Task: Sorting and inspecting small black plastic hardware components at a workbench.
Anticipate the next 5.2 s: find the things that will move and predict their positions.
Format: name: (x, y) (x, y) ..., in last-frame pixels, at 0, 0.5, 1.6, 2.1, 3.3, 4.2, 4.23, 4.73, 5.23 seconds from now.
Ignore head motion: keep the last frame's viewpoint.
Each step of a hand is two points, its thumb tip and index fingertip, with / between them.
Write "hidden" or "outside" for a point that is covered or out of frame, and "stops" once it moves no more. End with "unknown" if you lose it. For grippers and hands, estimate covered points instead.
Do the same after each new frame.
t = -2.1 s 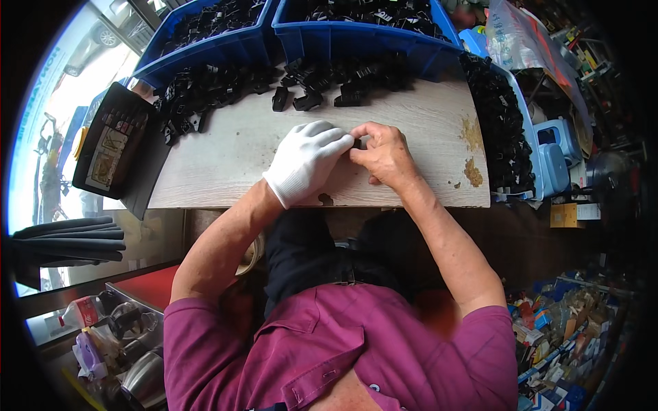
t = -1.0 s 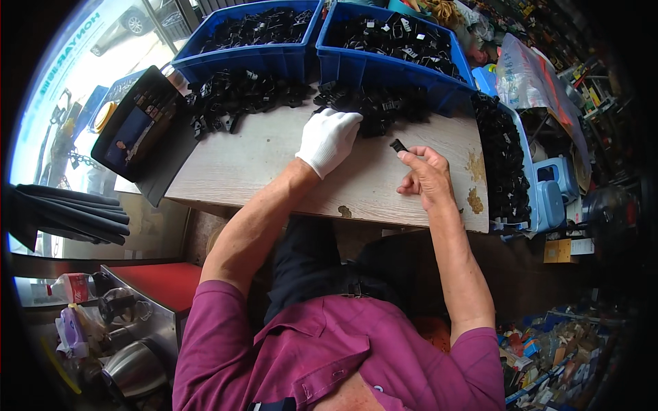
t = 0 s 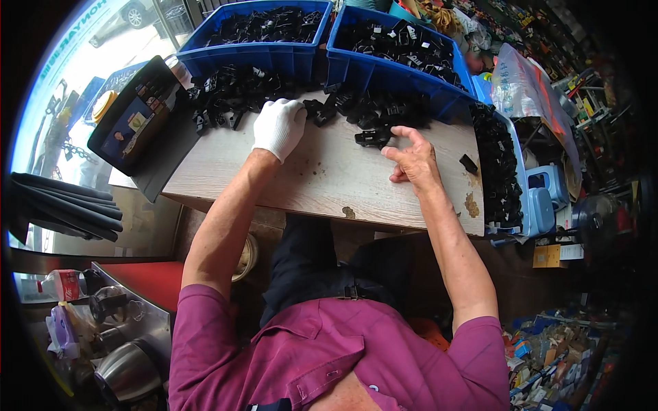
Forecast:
black plastic clip body: (374, 137) (377, 136) (374, 164) (370, 160) hidden hidden hidden hidden hidden
black plastic clip cover: hidden (311, 118) (372, 162) (368, 159) hidden hidden hidden hidden hidden
black plastic clip cover: hidden hidden (315, 105) (315, 105) (308, 126) (335, 134) (338, 134) (354, 140) (364, 145)
black plastic clip body: hidden hidden (386, 140) (386, 140) (386, 140) (360, 136) (359, 136) (369, 144) (367, 147)
left hand: (301, 109)/(300, 106) (308, 122)/(309, 114) (362, 165)/(375, 158) (341, 145)/(352, 130) (299, 117)/(293, 120) (329, 139)/(333, 124) (331, 139)/(335, 125) (343, 142)/(348, 130) (353, 144)/(365, 137)
right hand: (384, 151)/(392, 130) (372, 145)/(377, 133) (376, 173)/(372, 161) (372, 170)/(378, 162) (404, 151)/(411, 145) (358, 143)/(369, 148) (355, 144)/(367, 151) (361, 154)/(360, 136) (365, 157)/(364, 144)

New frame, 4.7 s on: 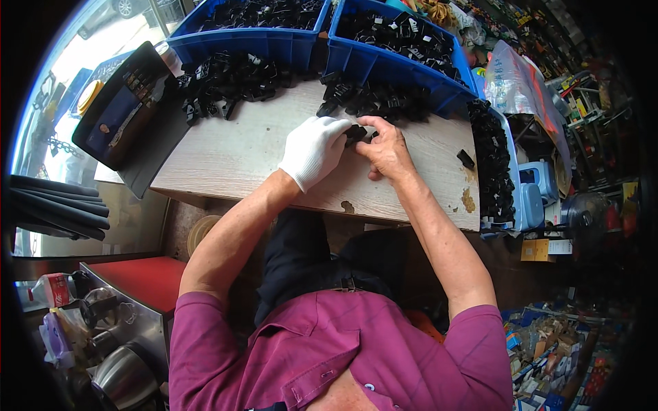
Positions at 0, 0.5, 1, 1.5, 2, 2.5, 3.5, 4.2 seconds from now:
black plastic clip cover: (354, 133) (363, 138) (369, 141) (370, 142) (368, 145) (417, 143) hidden hidden
black plastic clip body: (368, 137) (366, 140) (371, 142) (371, 143) (369, 146) (418, 144) hidden hidden
black plastic clip body: (363, 129) (363, 129) (363, 129) (363, 129) (363, 129) (363, 129) (384, 136) (385, 139)
left hand: (341, 134)/(346, 122) (351, 136)/(364, 129) (353, 142)/(365, 135) (351, 150)/(364, 138) (350, 154)/(362, 140) (333, 138)/(339, 118) (310, 90)/(308, 87) (303, 116)/(323, 106)
right hand: (358, 146)/(358, 128) (362, 150)/(361, 137) (362, 151)/(361, 138) (365, 153)/(359, 138) (362, 153)/(359, 140) (417, 147)/(422, 147) (394, 138)/(401, 133) (385, 144)/(390, 142)

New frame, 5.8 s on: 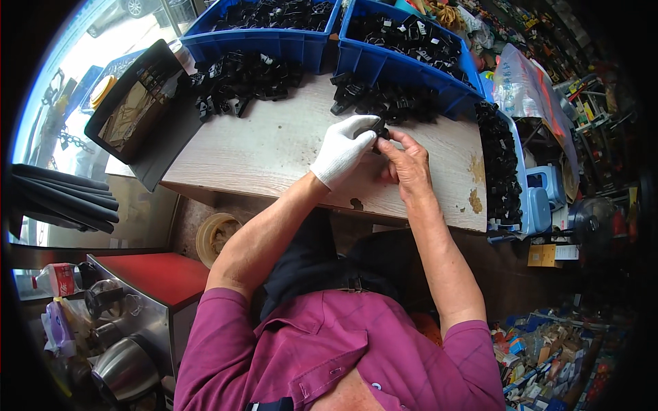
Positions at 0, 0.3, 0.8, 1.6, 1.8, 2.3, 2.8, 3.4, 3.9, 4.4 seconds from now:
black plastic clip body: (382, 135) (379, 139) (386, 150) (391, 156) (386, 157) (408, 154) hidden hidden hidden hidden
black plastic clip cover: (376, 127) (375, 131) (377, 149) (387, 156) (381, 155) (408, 153) hidden hidden hidden hidden
black plastic clip body: hidden hidden hidden hidden hidden hidden (390, 136) (388, 141) (386, 143) (381, 146)
black plastic clip cover: hidden hidden hidden hidden hidden hidden hidden hidden (285, 107) (301, 119)
left hand: (372, 135)/(376, 120) (368, 137)/(373, 123) (367, 151)/(377, 139) (370, 166)/(384, 152) (366, 156)/(377, 144) (346, 113)/(344, 112) (383, 136)/(383, 111) (295, 99)/(288, 90) (293, 122)/(289, 116) (296, 121)/(296, 117)
right hand: (375, 142)/(377, 134) (373, 147)/(376, 139) (378, 159)/(381, 147) (381, 166)/(378, 153) (380, 165)/(379, 153) (409, 159)/(414, 155) (403, 144)/(403, 142) (383, 149)/(388, 145) (384, 149)/(389, 147) (377, 153)/(383, 148)

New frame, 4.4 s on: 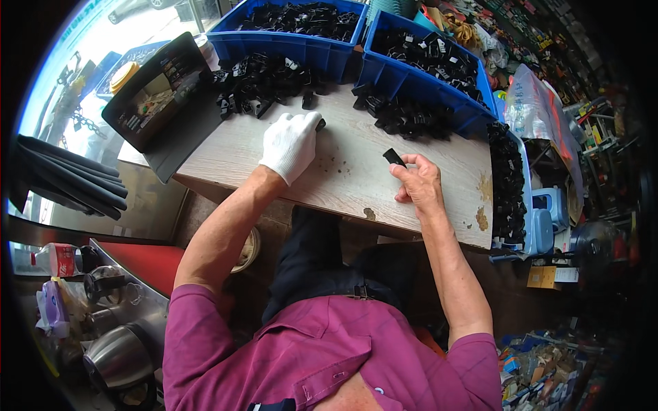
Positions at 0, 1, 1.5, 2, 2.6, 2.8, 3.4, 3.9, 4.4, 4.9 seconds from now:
black plastic clip cover: (320, 125) (394, 168) (396, 160) hidden hidden hidden hidden hidden hidden hidden
black plastic clip cover: (308, 101) (308, 101) (316, 112) (324, 125) (340, 131) (340, 131) (340, 130) (339, 130) (398, 164) (399, 165)
black plastic clip body: hidden hidden hidden hidden hidden hidden (413, 144) (395, 165) (402, 166) (402, 167)
left hand: (315, 127)/(314, 123) (376, 171)/(388, 161) (310, 102)/(314, 99) (322, 124)/(327, 117) (333, 133)/(339, 128) (333, 134)/(337, 128) (331, 133)/(337, 126) (332, 135)/(339, 124) (386, 160)/(398, 154) (387, 163)/(401, 158)
right hand: (391, 165)/(396, 161) (387, 176)/(387, 166) (397, 169)/(401, 166) (474, 159)/(477, 161) (414, 136)/(421, 136) (415, 129)/(420, 134) (421, 138)/(422, 141) (399, 164)/(408, 161) (398, 177)/(399, 166) (400, 177)/(399, 164)

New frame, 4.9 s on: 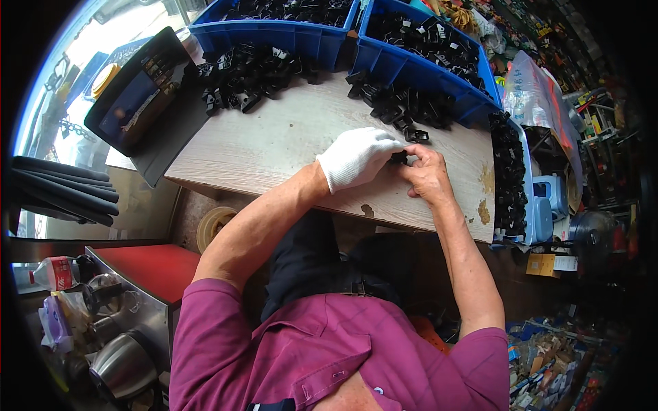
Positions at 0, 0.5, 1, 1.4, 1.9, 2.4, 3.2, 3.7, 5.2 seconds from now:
black plastic clip cover: (398, 156) (399, 160) (405, 163) (398, 155) (404, 153) (453, 141) hidden hidden hidden
black plastic clip body: (401, 158) (402, 162) (405, 164) (398, 156) (403, 154) (452, 142) hidden hidden hidden
black plastic clip body: (416, 136) (416, 136) (416, 136) (416, 136) (416, 136) (416, 136) (417, 134) (404, 153) (465, 145)
black plastic clip cover: hidden hidden hidden hidden hidden (334, 116) (355, 137) (398, 142) (462, 142)
left hand: (385, 155)/(400, 149) (388, 158)/(401, 152) (384, 169)/(399, 157) (332, 75)/(327, 66) (309, 81)/(315, 74) (323, 120)/(333, 108) (344, 141)/(350, 135) (386, 144)/(397, 137) (307, 102)/(310, 96)
right hand: (399, 169)/(397, 154) (399, 171)/(398, 157) (397, 170)/(396, 160) (394, 164)/(401, 159) (399, 160)/(406, 157) (450, 147)/(454, 149) (412, 143)/(417, 132) (407, 163)/(409, 155) (460, 150)/(462, 154)

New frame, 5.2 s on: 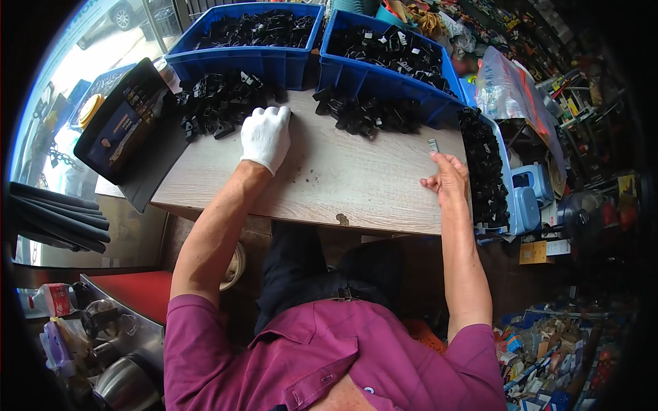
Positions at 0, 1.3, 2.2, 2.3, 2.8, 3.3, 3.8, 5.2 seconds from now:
black plastic clip cover: hidden (313, 128) (318, 129) (319, 128) (319, 127) (316, 128) (358, 153) (362, 147)
black plastic clip body: hidden hidden (366, 139) (368, 139) (369, 141) (369, 143) (364, 154) (365, 149)
left hand: (280, 123)/(282, 117) (305, 127)/(306, 126) (310, 132)/(314, 129) (311, 131)/(315, 129) (311, 131)/(316, 124) (309, 132)/(316, 120) (345, 152)/(359, 143) (232, 135)/(231, 129)
right hand: (431, 152)/(434, 156) (376, 121)/(379, 118) (370, 124)/(374, 119) (371, 123)/(374, 121) (370, 124)/(377, 127) (363, 141)/(374, 140) (359, 160)/(359, 152) (357, 156)/(364, 150)

